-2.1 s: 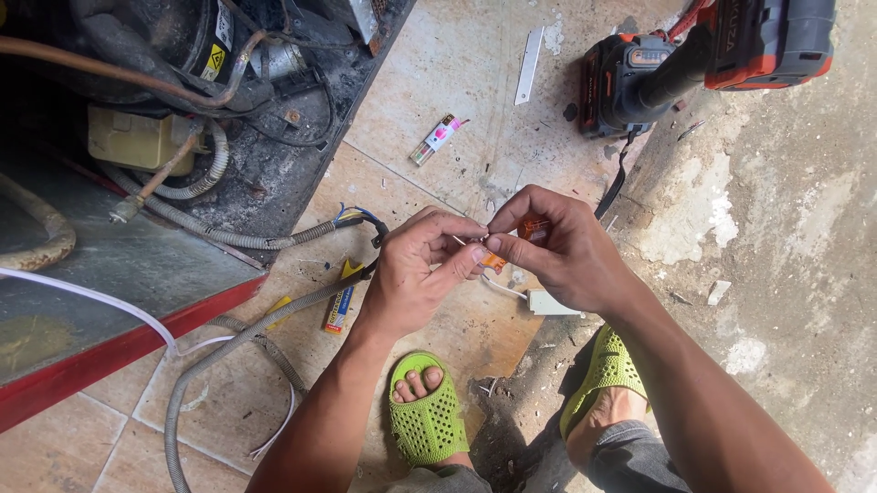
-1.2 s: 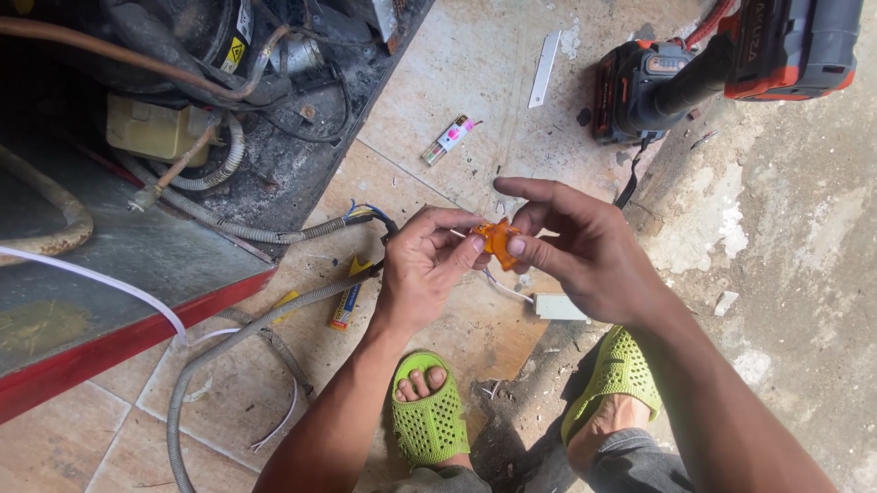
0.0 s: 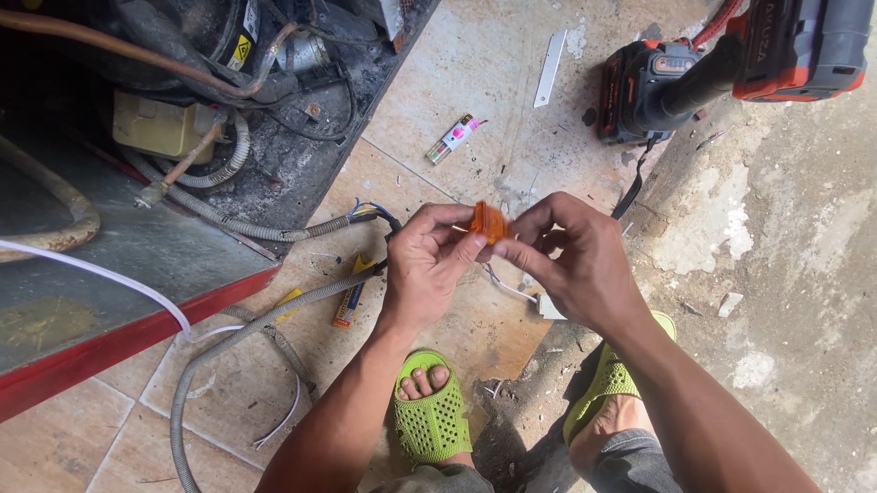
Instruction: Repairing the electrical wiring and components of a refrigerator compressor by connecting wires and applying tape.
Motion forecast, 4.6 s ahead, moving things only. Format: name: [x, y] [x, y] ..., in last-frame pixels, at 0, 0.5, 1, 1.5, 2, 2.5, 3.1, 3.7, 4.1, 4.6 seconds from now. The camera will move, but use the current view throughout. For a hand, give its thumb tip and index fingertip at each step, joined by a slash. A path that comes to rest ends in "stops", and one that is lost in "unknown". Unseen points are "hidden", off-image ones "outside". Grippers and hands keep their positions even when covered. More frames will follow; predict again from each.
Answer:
orange plug housing: [489, 223] [495, 168] [508, 158] [486, 223] [482, 228] [483, 231] [486, 241] [491, 247] [505, 265] [518, 287]
two-pin plug insert: [477, 238] [447, 225] [450, 230] [461, 226] [460, 227] [468, 228] [465, 233] [474, 240] [501, 258] [522, 286]
left hand: [483, 236]/[478, 214] [437, 227]/[432, 207] [439, 234]/[433, 214] [463, 233]/[457, 208] [468, 237]/[459, 211] [477, 246]/[469, 216] [478, 245]/[469, 211] [495, 261]/[459, 203] [514, 286]/[504, 255] [511, 291]/[513, 264]
right hand: [494, 248]/[515, 235] [506, 181]/[533, 169] [492, 164]/[514, 147] [498, 220]/[512, 209] [495, 243]/[506, 215] [489, 252]/[502, 227] [483, 266]/[511, 222] [502, 255]/[499, 237] [508, 284]/[508, 268] [513, 306]/[516, 251]

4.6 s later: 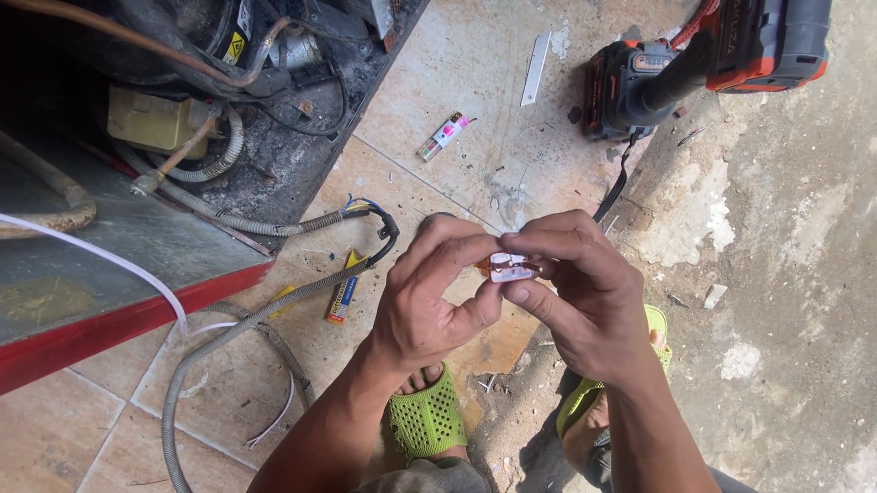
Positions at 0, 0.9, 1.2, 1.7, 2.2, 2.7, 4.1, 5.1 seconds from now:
orange plug housing: [507, 267] [490, 279] [484, 283] [485, 264] [482, 236] [534, 98] [436, 209] [480, 190]
two-pin plug insert: [511, 266] [509, 273] [507, 272] [500, 256] [493, 221] [554, 71] [428, 188] [472, 165]
left hand: [501, 271]/[502, 244] [502, 287]/[500, 261] [506, 288]/[494, 272] [486, 272]/[486, 253] [476, 250]/[469, 210] [511, 121]/[509, 105] [416, 211]/[427, 207] [456, 188]/[472, 189]
right hand: [503, 286]/[505, 233] [516, 274]/[511, 260] [509, 276]/[509, 266] [501, 297]/[502, 247] [491, 237]/[498, 240] [539, 109]/[552, 138] [504, 142]/[493, 141] [508, 177]/[510, 169]

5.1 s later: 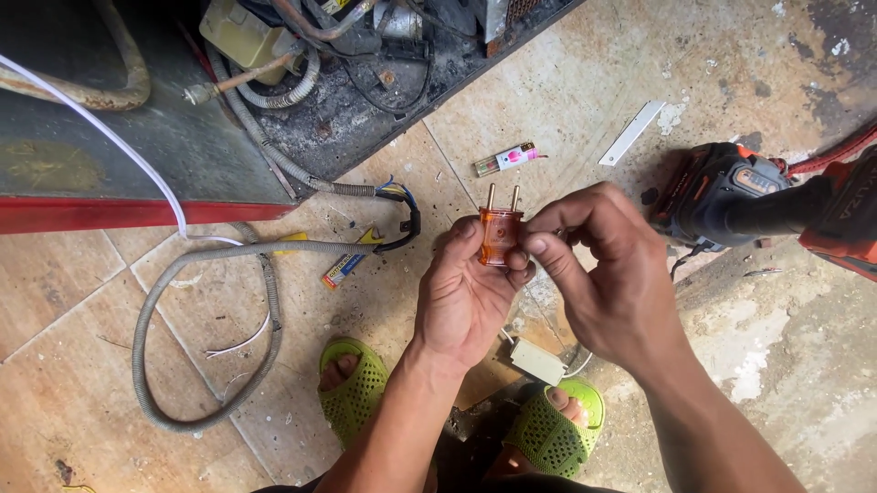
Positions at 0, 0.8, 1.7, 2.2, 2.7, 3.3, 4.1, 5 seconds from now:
orange plug housing: [499, 237] [510, 246] [518, 249] [492, 246] [499, 248] [514, 245] [510, 244] [526, 248]
two-pin plug insert: [503, 208] [512, 217] [508, 225] [484, 222] [498, 225] [515, 228] [524, 229] hidden
left hand: [478, 223]/[494, 231] [489, 239]/[485, 249] [505, 265]/[469, 223] [495, 245]/[450, 222] [504, 249]/[469, 234] [517, 256]/[489, 237] [507, 263]/[500, 232] [533, 264]/[516, 231]
right hand: [530, 239]/[539, 231] [532, 249]/[543, 241] [526, 284]/[536, 248] [529, 250]/[523, 234] [533, 267]/[537, 247] [531, 254]/[531, 249] [521, 259]/[528, 254] [547, 264]/[573, 248]

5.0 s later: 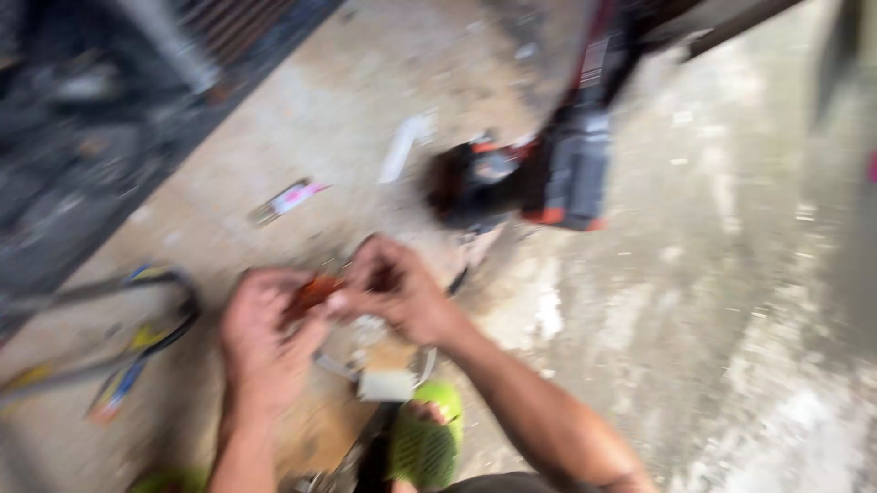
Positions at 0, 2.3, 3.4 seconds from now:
orange plug housing: [314, 294] [247, 308] [252, 284]
black and orange cordless driver: [534, 178] [470, 379] [368, 369]
left hand: [329, 306]/[302, 279] [277, 315]/[189, 274] [265, 298]/[248, 275]
right hand: [336, 303]/[359, 278] outside [395, 425]/[384, 364]

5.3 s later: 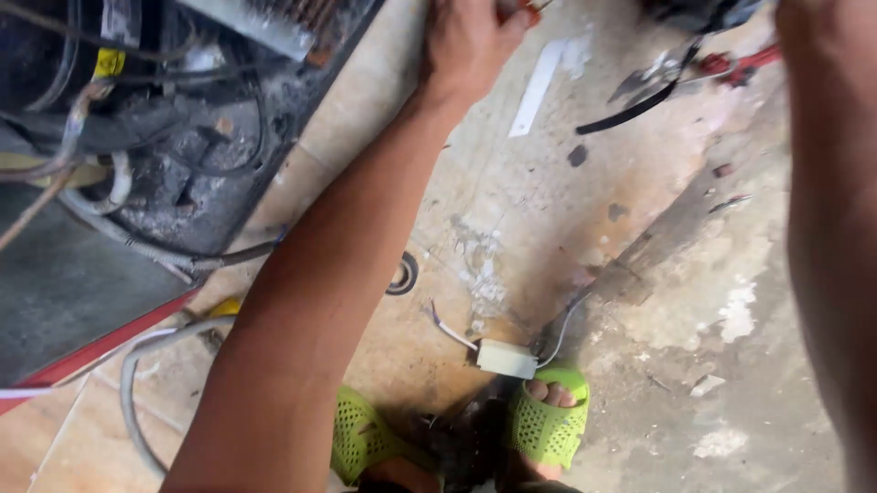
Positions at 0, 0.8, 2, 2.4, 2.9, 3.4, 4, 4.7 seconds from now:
black and orange cordless driver: [699, 14] [523, 99] stops
white LED driver with wire leads: [506, 359] [506, 359] [356, 353] [355, 363] [432, 385] [376, 289] [406, 295] [431, 301]
wire harness in grey corrugated conduit: [240, 255] [240, 255] [240, 255] [240, 255] [240, 255] [331, 295] [290, 310] [334, 247]
right hand: [745, 32]/outside [630, 307]/[644, 229] [317, 397]/[325, 387] [317, 413]/[324, 411] [355, 372]/[366, 380] [356, 323]/[368, 323] [354, 285]/[371, 265] [329, 267]/[335, 261]

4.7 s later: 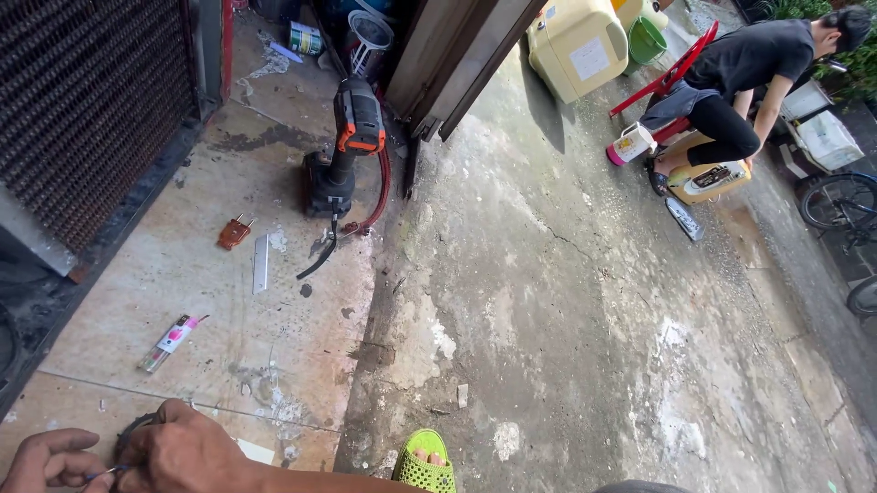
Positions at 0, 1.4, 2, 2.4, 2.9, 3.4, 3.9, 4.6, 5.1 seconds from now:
white LED driver with wire leads: [255, 452] [206, 358] [199, 367] [190, 362] [151, 378] [119, 405] [158, 373] [138, 384] [142, 382]
wire harness in grey corrugated conduit: [116, 470] [134, 454] outside outside outside outside outside outside outside
left hand: [110, 474]/[90, 437] [100, 456]/[104, 411] [74, 488]/[81, 461] [87, 474]/[93, 466] [85, 470]/[98, 470] [84, 484]/[83, 461] [81, 459]/[100, 450] [91, 475]/[89, 461] [90, 477]/[76, 483]
right hand: [125, 472]/[129, 468] [164, 415]/[146, 406] [123, 458]/[129, 451] [123, 460]/[129, 456] [122, 468]/[131, 459] [115, 461]/[124, 457] [109, 461]/[121, 452] [111, 457]/[122, 451] [104, 469]/[113, 463]

